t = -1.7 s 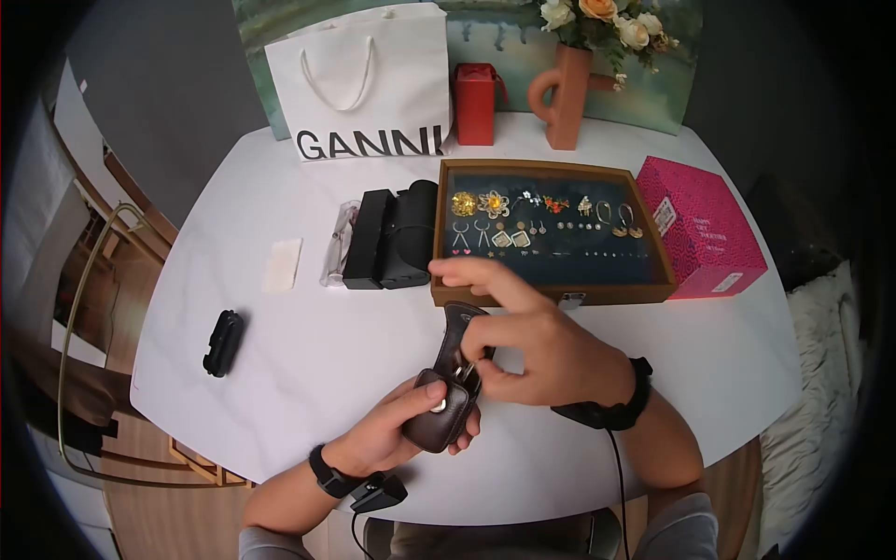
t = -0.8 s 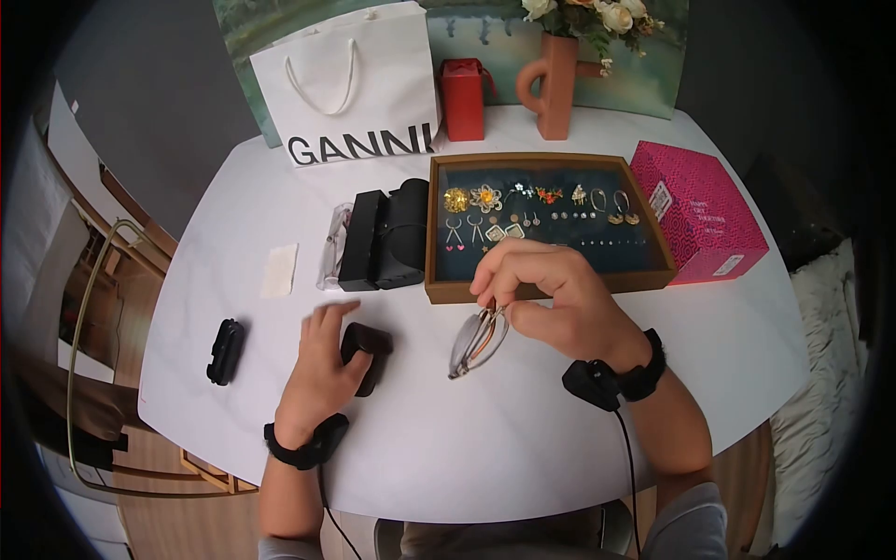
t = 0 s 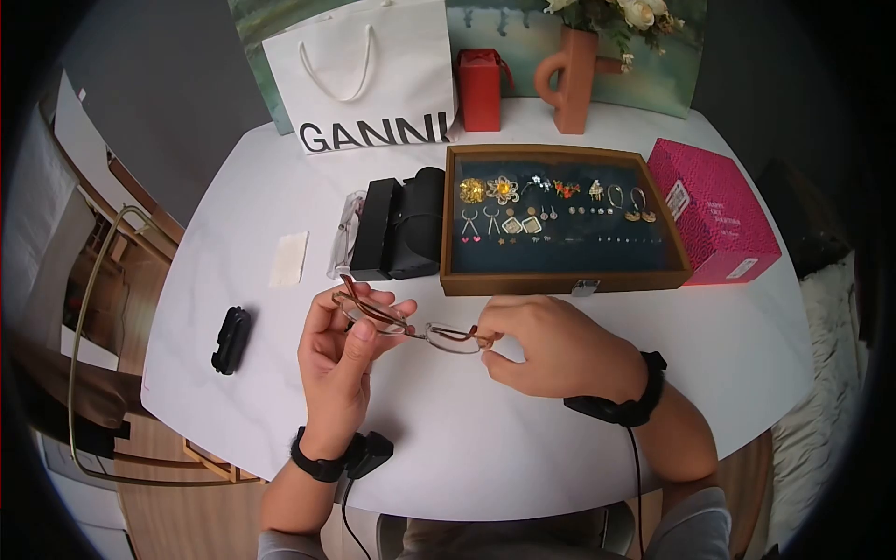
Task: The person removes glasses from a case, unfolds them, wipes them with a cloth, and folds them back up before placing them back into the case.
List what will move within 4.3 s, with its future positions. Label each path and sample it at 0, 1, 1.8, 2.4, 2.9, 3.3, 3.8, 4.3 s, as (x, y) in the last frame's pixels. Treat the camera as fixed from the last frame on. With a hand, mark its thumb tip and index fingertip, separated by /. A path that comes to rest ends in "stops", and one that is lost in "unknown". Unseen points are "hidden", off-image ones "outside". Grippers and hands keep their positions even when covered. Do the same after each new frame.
thin metal-framed glasses: (416, 330) (427, 339) (441, 403) (436, 394) (413, 379) (408, 372) (419, 373) (435, 396)
left hand: (365, 317)/(367, 290) (374, 321)/(385, 300) (435, 361)/(453, 345) (418, 341)/(453, 328) (380, 321)/(422, 314) (374, 320)/(416, 310) (372, 321)/(419, 301) (427, 344)/(454, 344)
right hand: (497, 357)/(508, 348) (525, 284)/(530, 267) (503, 303)/(513, 298) (478, 367)/(468, 348) (531, 377)/(497, 347) (454, 424)/(436, 387) (431, 395)/(445, 386) (440, 360)/(449, 354)

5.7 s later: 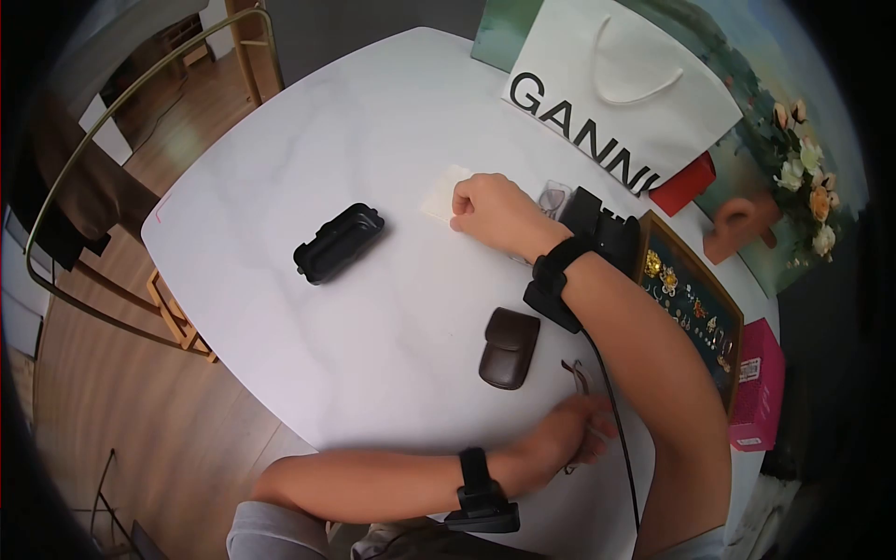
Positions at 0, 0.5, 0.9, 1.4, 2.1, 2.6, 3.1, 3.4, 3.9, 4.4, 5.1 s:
thin metal-framed glasses: (578, 412) (586, 414) (590, 413) (591, 414) (586, 411) (622, 480) (629, 475) (623, 485) (629, 478) (630, 461) (609, 425)
white cleaning cloth: (445, 195) (449, 192) (451, 195) (457, 198) (627, 206) (648, 411) (646, 420) (642, 417) (634, 432) (636, 415) (632, 415)
left hand: (593, 398)/(610, 411) (604, 407)/(615, 424) (606, 408)/(616, 424) (607, 411)/(618, 423) (599, 423)/(606, 402) (623, 477)/(643, 481) (618, 493)/(646, 474) (619, 479)/(635, 486) (625, 485)/(645, 478) (624, 464)/(649, 459) (597, 428)/(613, 411)
right hand: (465, 216)/(468, 217) (466, 210)/(468, 213) (466, 215)/(465, 213) (471, 211)/(471, 212) (669, 209)/(664, 205) (645, 496)/(670, 426) (658, 506)/(672, 432) (648, 518)/(651, 446) (657, 499)/(667, 428) (654, 492)/(664, 420) (633, 518)/(637, 462)

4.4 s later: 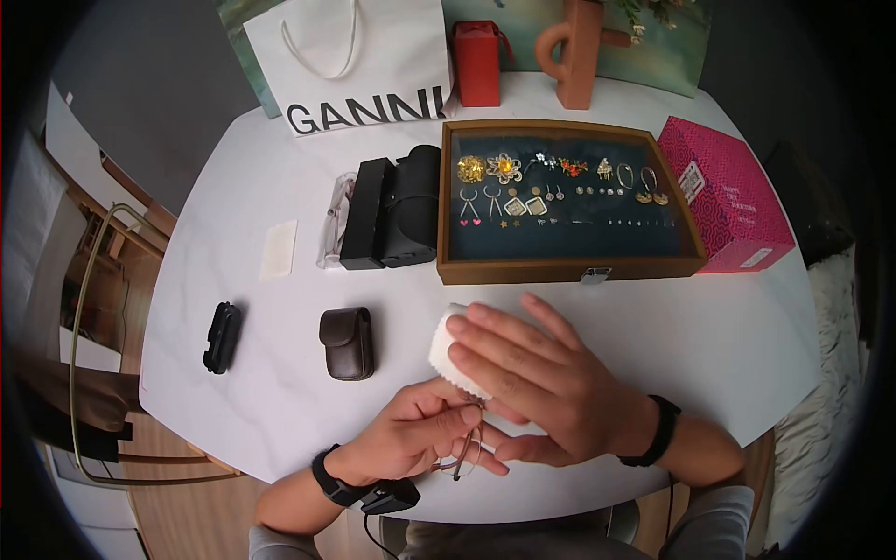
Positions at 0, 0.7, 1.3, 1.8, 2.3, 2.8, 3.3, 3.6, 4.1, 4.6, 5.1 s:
thin metal-framed glasses: (475, 409) (447, 373) (457, 359) (452, 368) (446, 362) (451, 367) (446, 354) (445, 354) (453, 339) (468, 408) (462, 429)
white cleaning cloth: (458, 351) (450, 354) (448, 390) (485, 384) (453, 403) (521, 362) (432, 420) (428, 413) (439, 401) (447, 362) (450, 356)
left hand: (469, 415)/(511, 394) (416, 385)/(456, 354) (445, 379)/(495, 351) (443, 363)/(486, 336) (437, 360)/(484, 330) (441, 360)/(490, 333) (430, 373)/(480, 343) (428, 359)/(479, 331) (436, 360)/(495, 338) (458, 393)/(495, 366) (458, 394)/(495, 395)
right hand: (490, 449)/(468, 348) (479, 487)/(449, 413) (472, 456)/(453, 433) (511, 403)/(498, 391) (475, 425)/(457, 409) (543, 365)/(538, 355) (468, 495)/(438, 419) (467, 503)/(427, 433) (464, 500)/(436, 426) (474, 453)/(471, 348) (472, 459)/(462, 359)

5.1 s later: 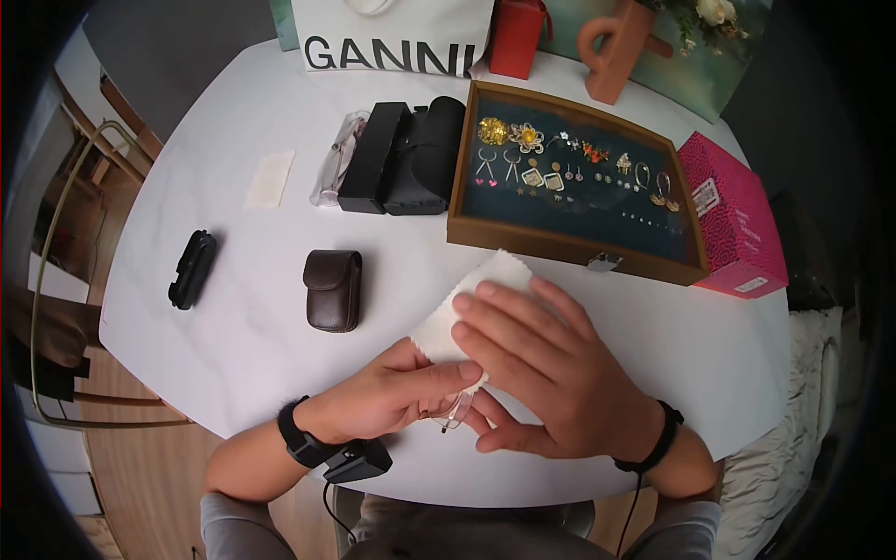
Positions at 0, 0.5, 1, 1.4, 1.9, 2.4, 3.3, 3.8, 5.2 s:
thin metal-framed glasses: (461, 402) (479, 358) (478, 324) (488, 325) (490, 368) (470, 393) (488, 358) (478, 357) (482, 351)
white cleaning cloth: (465, 315) (453, 357) (449, 345) (456, 346) (474, 328) (466, 335) (497, 294) (476, 289) (491, 282)
left hand: (463, 361)/(500, 367) (471, 408)/(504, 361) (409, 287)/(505, 307) (417, 300)/(493, 311) (471, 417)/(502, 331) (463, 418)/(501, 341) (473, 415)/(506, 317) (463, 405)/(485, 296) (462, 391)/(499, 325)
right hand: (476, 437)/(476, 321) (473, 436)/(477, 334) (469, 438)/(458, 374) (472, 425)/(467, 372) (482, 410)/(499, 315) (479, 426)/(485, 350) (496, 410)/(512, 310) (490, 405)/(501, 314) (490, 398)/(496, 315)

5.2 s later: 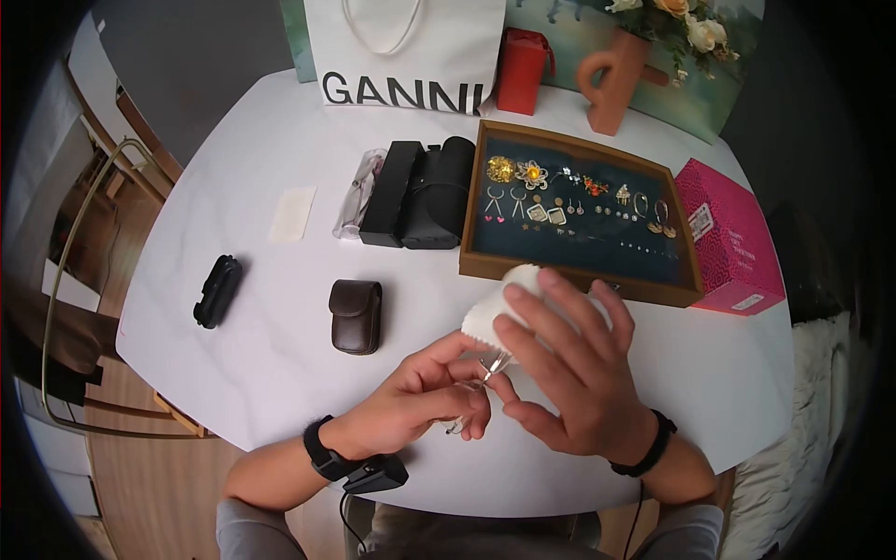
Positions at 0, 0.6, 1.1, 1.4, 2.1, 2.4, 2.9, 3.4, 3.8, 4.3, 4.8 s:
thin metal-framed glasses: (490, 370) (482, 384) (481, 383) (503, 380) (505, 416) (505, 396) (505, 382) (502, 380) (486, 352) (478, 367) (479, 405)
white cleaning cloth: (497, 311) (490, 345) (530, 374) (564, 351) (514, 352) (570, 306) (529, 375) (554, 307) (449, 379) (530, 355) (481, 340)
left hand: (473, 405)/(504, 348) (470, 422)/(516, 365) (469, 373)/(495, 398) (474, 380)/(519, 411) (490, 428)/(522, 424) (495, 415)/(527, 383) (487, 392)/(515, 352) (488, 390)/(528, 360) (421, 347)/(481, 357) (449, 336)/(507, 339) (406, 327)/(513, 382)
right hand: (496, 409)/(501, 338) (512, 427)/(504, 352) (523, 403)/(515, 363) (562, 357)/(552, 333) (532, 404)/(521, 380) (583, 346)/(576, 320) (544, 358)/(532, 357) (582, 343)/(567, 304) (483, 425)/(466, 405) (576, 351)/(551, 332) (500, 409)/(481, 369)

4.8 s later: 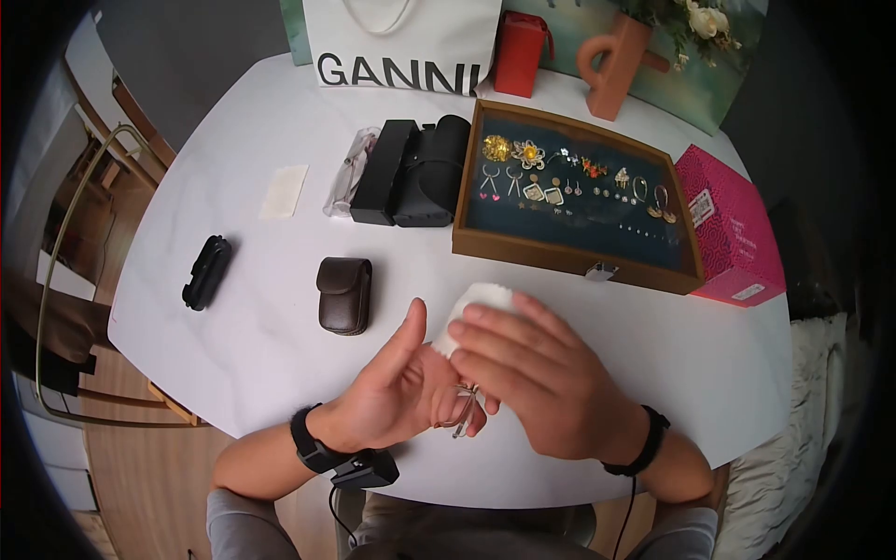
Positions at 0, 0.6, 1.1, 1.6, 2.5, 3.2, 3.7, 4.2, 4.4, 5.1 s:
thin metal-framed glasses: (470, 388) (467, 351) (463, 356) (453, 334) (446, 329) (466, 389) (473, 395) (474, 393) (474, 387) (472, 334)
white cleaning cloth: (473, 316) (450, 378) (484, 325) (451, 372) (433, 374) (476, 330) (486, 340) (483, 341) (484, 337) (468, 340)
left hand: (394, 303)/(507, 363) (443, 304)/(507, 330) (423, 294)/(498, 328) (434, 297)/(490, 290) (405, 278)/(484, 283) (451, 349)/(495, 304) (474, 391)/(509, 343) (465, 368)/(495, 330) (473, 381)/(506, 327) (400, 289)/(492, 307)
right hand: (493, 392)/(473, 348) (461, 450)/(441, 422) (477, 398)/(483, 296) (459, 420)/(441, 391) (471, 432)/(430, 395) (464, 421)/(483, 300) (475, 429)/(489, 312) (478, 434)/(487, 328) (480, 429)/(489, 326) (467, 462)/(455, 378)

